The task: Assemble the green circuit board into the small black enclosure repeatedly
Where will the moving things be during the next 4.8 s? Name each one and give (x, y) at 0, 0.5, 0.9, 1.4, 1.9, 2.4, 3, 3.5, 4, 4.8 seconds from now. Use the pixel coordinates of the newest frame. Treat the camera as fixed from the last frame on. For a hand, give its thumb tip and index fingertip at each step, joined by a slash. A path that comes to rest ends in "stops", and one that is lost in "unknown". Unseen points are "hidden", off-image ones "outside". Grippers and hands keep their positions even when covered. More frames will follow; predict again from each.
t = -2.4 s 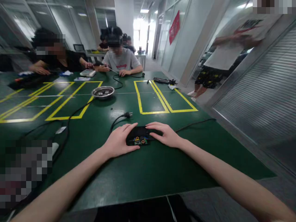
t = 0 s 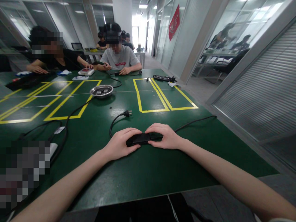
black enclosure lid: (143, 136) (142, 138) (142, 137) (142, 136) (141, 135) (142, 136) (144, 140) (166, 108) (187, 102) (186, 106)
black enclosure base: (143, 142) (142, 143) (142, 142) (142, 141) (144, 141) (142, 140) (145, 144) (165, 110) (185, 104) (185, 108)
left hand: (139, 145)/(142, 135) (137, 146)/(141, 140) (135, 145)/(141, 136) (139, 143)/(141, 135) (140, 139)/(137, 136) (141, 141)/(139, 136) (142, 142)/(139, 141) (139, 142)/(144, 135) (139, 143)/(143, 141) (139, 143)/(144, 140)
right hand: (148, 142)/(144, 136) (149, 142)/(146, 138) (148, 146)/(142, 137) (145, 143)/(144, 136) (149, 140)/(143, 133) (146, 141)/(144, 136) (145, 149)/(138, 136) (165, 111)/(163, 103) (184, 104)/(188, 99) (186, 106)/(191, 106)

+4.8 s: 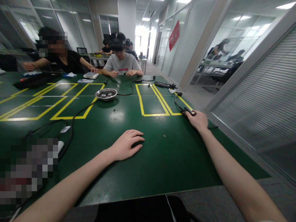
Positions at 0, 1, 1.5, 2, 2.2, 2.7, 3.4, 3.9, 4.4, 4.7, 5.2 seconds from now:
green circuit board with power cord: (190, 112) (197, 111) (153, 140) (155, 133) (157, 136) (145, 143) (151, 141) (145, 144) (144, 137) (143, 137) (141, 134)
black enclosure lid: (186, 112) (189, 114) (146, 130) (144, 135) (143, 131) (142, 126) stops
black enclosure base: (185, 114) (187, 117) (152, 145) (151, 156) (151, 156) (147, 158) (145, 175) (145, 155) (145, 141) stops
left hand: (141, 145)/(146, 143) (141, 146)/(145, 143) (143, 149)/(146, 138) (145, 152)/(145, 131) (147, 155)/(145, 129) (143, 153)/(148, 134) (145, 177)/(154, 138) (144, 151)/(148, 141) (140, 137)/(143, 136) (137, 136)/(139, 136) (135, 132)/(136, 133)
right hand: (185, 112)/(190, 112) (189, 112)/(193, 110) (153, 143)/(148, 137) (156, 137)/(154, 131) (159, 139)/(157, 135) (147, 147)/(143, 142) (148, 148)/(144, 140) (147, 149)/(142, 141) (148, 140)/(142, 136) (148, 142)/(140, 131) (145, 140)/(140, 130)

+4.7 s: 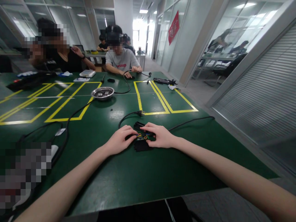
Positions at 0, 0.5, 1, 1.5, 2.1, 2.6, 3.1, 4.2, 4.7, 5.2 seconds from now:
green circuit board with power cord: (142, 137) (141, 134) (138, 129) (141, 129) (141, 131) (141, 140) stops
left hand: (136, 136)/(139, 137) (134, 132)/(135, 134) (127, 125)/(118, 134) (130, 124)/(119, 133) (130, 126)/(115, 132) (133, 133)/(116, 135) (133, 138)/(116, 138) (133, 139)/(126, 141) (133, 139)/(125, 141) (136, 144)/(136, 126)
right hand: (148, 142)/(139, 131) (145, 140)/(140, 130) (159, 121)/(172, 128) (162, 124)/(177, 125) (165, 124)/(177, 127) (163, 129)/(176, 128) (163, 132)/(176, 127) (150, 141)/(160, 140) (148, 141)/(158, 141) (148, 128)/(148, 127)

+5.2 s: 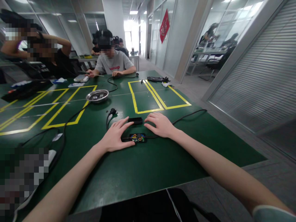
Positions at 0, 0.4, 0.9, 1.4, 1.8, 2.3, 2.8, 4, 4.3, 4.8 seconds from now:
black enclosure lid: (136, 121) (138, 129) (136, 134) (137, 137) (138, 136) (139, 136) (133, 133) (139, 135) (135, 136) (153, 110)
black enclosure base: (138, 141) (139, 142) (137, 142) (137, 142) (138, 142) (138, 141) (135, 138) (138, 139) (137, 141) (151, 113)
left hand: (133, 142)/(132, 125) (135, 146)/(134, 130) (135, 143)/(135, 134) (136, 144)/(136, 137) (136, 144)/(136, 140) (137, 142)/(136, 135) (138, 139)/(135, 132) (138, 140)/(136, 136) (137, 138)/(136, 136) (133, 136)/(136, 125)
right hand: (143, 126)/(144, 125) (144, 131)/(142, 131) (145, 136)/(141, 134) (144, 144)/(147, 139) (145, 143)/(143, 139) (143, 141)/(138, 135) (142, 138)/(135, 135) (139, 141)/(136, 134) (140, 145)/(131, 134) (152, 116)/(150, 106)

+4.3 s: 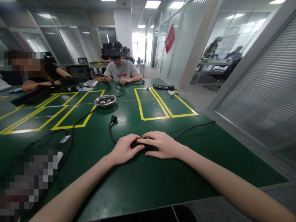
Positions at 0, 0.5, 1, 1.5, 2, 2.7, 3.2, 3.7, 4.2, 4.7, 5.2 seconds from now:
green circuit board with power cord: hidden hidden hidden hidden hidden (189, 112) (190, 114) (192, 114) (165, 123) (145, 149) (144, 141)
black enclosure lid: (142, 143) (159, 118) (184, 110) (189, 111) (188, 110) (187, 113) (186, 114) (186, 115) (160, 122) (139, 145) (141, 137)
black enclosure base: (144, 149) (158, 120) (183, 112) (187, 113) (188, 113) (186, 116) (186, 118) (186, 118) (161, 127) (145, 166) (145, 163)
left hand: (143, 145)/(142, 143) (139, 143)/(142, 132) (139, 146)/(143, 140) (140, 146)/(143, 140) (140, 146)/(144, 140) (141, 147)/(144, 140) (141, 147)/(144, 140) (141, 147)/(144, 140) (140, 146)/(144, 139) (147, 160)/(145, 141) (146, 159)/(145, 137)
right hand: (145, 153)/(137, 140) (158, 123)/(156, 113) (182, 111)/(186, 108) (186, 112)/(192, 109) (186, 113)/(191, 107) (190, 111)/(192, 111) (190, 112)/(192, 111) (187, 114)/(190, 111) (164, 126)/(160, 121) (148, 156)/(139, 146) (151, 140)/(153, 142)

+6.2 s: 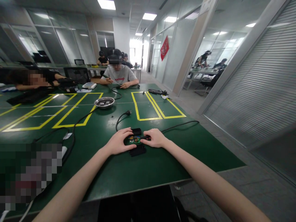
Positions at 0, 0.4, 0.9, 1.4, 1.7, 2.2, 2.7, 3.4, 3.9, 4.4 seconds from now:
green circuit board with power cord: (135, 140) (135, 139) (135, 138) (134, 140) (133, 140) (134, 139) (136, 140) (136, 144) stops
left hand: (135, 147)/(134, 136) (134, 140)/(134, 135) (129, 134)/(127, 137) (128, 134)/(123, 143) (133, 143)/(122, 145) (131, 140)/(123, 144) (127, 134)/(118, 145) (128, 137)/(122, 147) (130, 138)/(123, 148) (131, 140)/(125, 148)
right hand: (139, 142)/(147, 142) (139, 140)/(147, 141) (140, 136)/(147, 138) (139, 134)/(143, 140) (140, 133)/(143, 140) (141, 131)/(144, 138) (144, 131)/(152, 138) (144, 139)/(150, 144) (141, 138)/(148, 144) (140, 139)/(147, 145)

